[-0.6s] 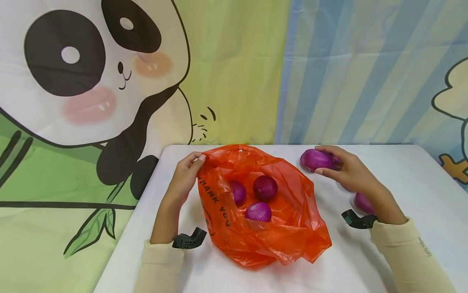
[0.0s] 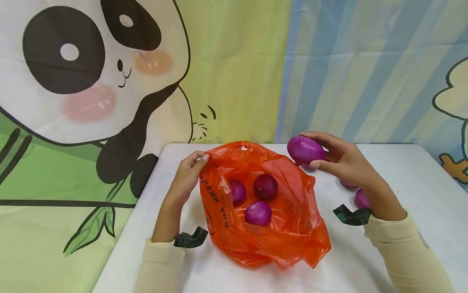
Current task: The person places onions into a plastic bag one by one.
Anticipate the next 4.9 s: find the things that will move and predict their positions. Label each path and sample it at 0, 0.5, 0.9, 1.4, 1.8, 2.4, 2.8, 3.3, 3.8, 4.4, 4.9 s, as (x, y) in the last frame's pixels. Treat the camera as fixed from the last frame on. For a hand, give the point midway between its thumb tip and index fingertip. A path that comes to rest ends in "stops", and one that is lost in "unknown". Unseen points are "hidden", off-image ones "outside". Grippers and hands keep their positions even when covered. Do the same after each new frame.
purple onion: (306, 151) (287, 155) (264, 175) (252, 183) (254, 190) (255, 192) (251, 198) stops
right hand: (307, 152) (288, 156) (263, 175) (250, 185) (247, 192) (249, 193) (252, 190) (257, 190) (277, 186) (308, 180) (330, 184)

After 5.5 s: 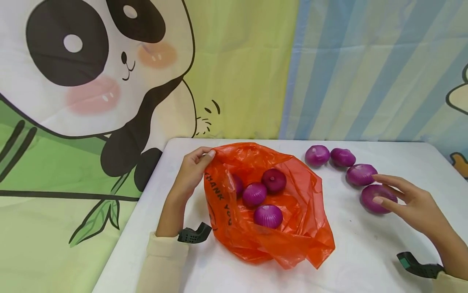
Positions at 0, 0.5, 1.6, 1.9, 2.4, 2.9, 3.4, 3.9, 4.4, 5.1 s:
purple onion: (378, 199) (378, 199) (383, 186) (372, 182) (360, 178) (349, 172) (333, 165) (312, 163) (297, 160) (270, 165)
right hand: (374, 187) (383, 189) (382, 182) (374, 178) (362, 175) (351, 170) (337, 162) (315, 160) (299, 157) (272, 161)

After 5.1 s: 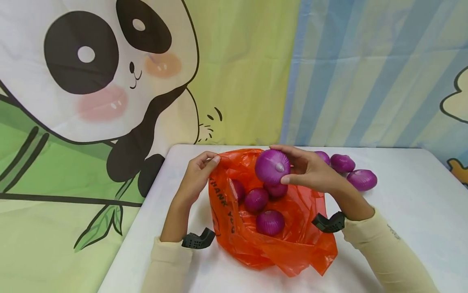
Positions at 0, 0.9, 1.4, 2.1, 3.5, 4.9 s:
purple onion: (273, 168) (250, 202) (249, 200) hidden (239, 210) (239, 210)
right hand: (274, 165) (245, 201) (243, 200) (248, 196) (306, 173) (355, 159)

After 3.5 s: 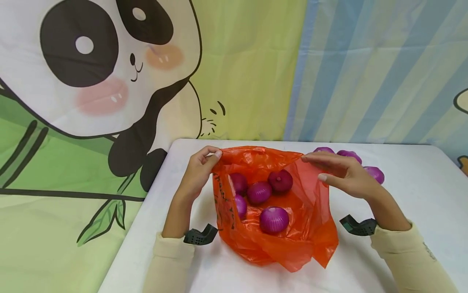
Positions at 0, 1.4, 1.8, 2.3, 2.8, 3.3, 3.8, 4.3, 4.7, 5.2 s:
purple onion: (374, 175) (374, 175) (374, 175) (374, 175) (368, 180) (367, 180) (366, 176) (363, 172) (361, 168) (350, 161)
right hand: (312, 170) (362, 156) (370, 159) (366, 166) (365, 173) (364, 172) (362, 168) (359, 165) (359, 160) (348, 153)

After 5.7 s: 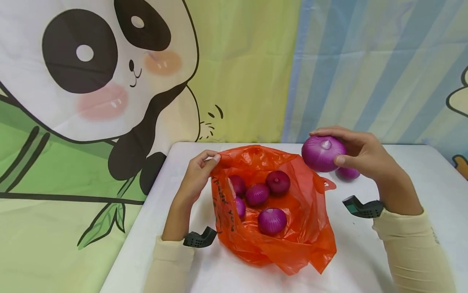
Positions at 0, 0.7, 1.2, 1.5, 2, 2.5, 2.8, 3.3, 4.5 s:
purple onion: (323, 153) (279, 180) (265, 191) (260, 197) (257, 204) stops
right hand: (323, 149) (276, 178) (260, 190) (253, 197) (249, 206) (249, 202) (251, 200) (259, 197) (321, 153)

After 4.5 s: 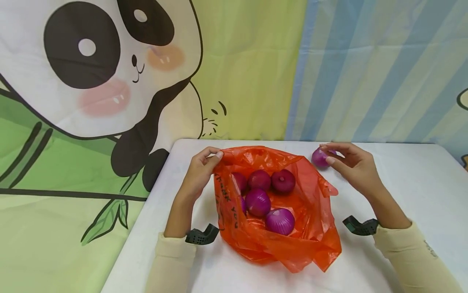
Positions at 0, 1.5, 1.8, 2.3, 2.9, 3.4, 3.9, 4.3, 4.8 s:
purple onion: (353, 167) (353, 167) (353, 167) (355, 165) (349, 163) (346, 159) (336, 158) (324, 160) (303, 169)
right hand: (327, 153) (349, 158) (349, 159) (352, 158) (348, 154) (343, 148) (334, 147) (322, 150) (303, 161)

